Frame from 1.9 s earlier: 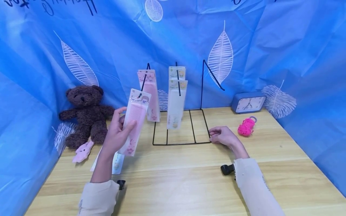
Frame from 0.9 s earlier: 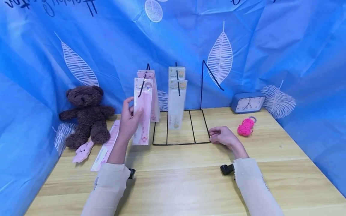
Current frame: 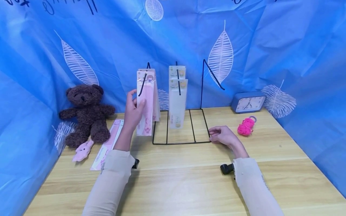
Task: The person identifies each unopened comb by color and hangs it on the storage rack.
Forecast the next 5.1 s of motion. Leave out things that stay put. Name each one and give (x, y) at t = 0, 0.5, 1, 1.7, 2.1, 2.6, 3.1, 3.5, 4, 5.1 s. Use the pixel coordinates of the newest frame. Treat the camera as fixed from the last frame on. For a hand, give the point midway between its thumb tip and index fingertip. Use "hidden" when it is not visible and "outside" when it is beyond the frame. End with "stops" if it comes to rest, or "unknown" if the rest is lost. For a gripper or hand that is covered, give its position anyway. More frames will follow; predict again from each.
left hand: (140, 93) (140, 94) (136, 101) (121, 116) (121, 123) (123, 129) (124, 133) (123, 134) (126, 140) (123, 135)

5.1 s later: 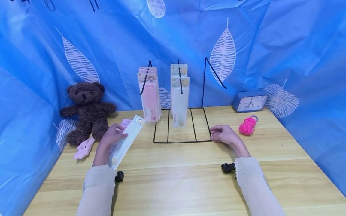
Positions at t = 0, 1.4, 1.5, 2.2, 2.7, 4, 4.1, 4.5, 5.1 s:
packaged pale green comb: (126, 142) (125, 144) (126, 142) (136, 137) (143, 131) (160, 119) (160, 118) (163, 116) (164, 110)
left hand: (124, 133) (123, 134) (123, 134) (132, 133) (140, 127) (155, 116) (155, 115) (158, 113) (159, 106)

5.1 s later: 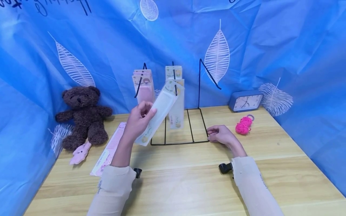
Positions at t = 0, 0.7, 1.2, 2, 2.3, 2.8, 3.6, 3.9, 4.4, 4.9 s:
packaged pale green comb: (159, 112) (168, 107) (173, 102) (173, 97) stops
left hand: (155, 108) (161, 104) (166, 100) (167, 96) (166, 97) (164, 102) (143, 113) (132, 120) (119, 134) (114, 142)

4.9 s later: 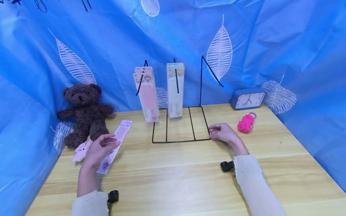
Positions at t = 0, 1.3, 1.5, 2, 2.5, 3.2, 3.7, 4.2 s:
packaged pink comb with pink header: (115, 147) (115, 146) (116, 146) (116, 146) (115, 143) (113, 131) (111, 121) (114, 115)
left hand: (115, 140) (109, 149) (109, 149) (110, 148) (108, 145) (106, 134) (103, 127) (103, 126)

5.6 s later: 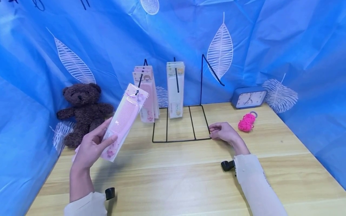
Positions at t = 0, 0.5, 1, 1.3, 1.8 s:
packaged pink comb with pink header: (123, 122) (130, 113) (137, 106) (141, 103) (145, 98)
left hand: (113, 128) (120, 120) (129, 115) (133, 112) (138, 109)

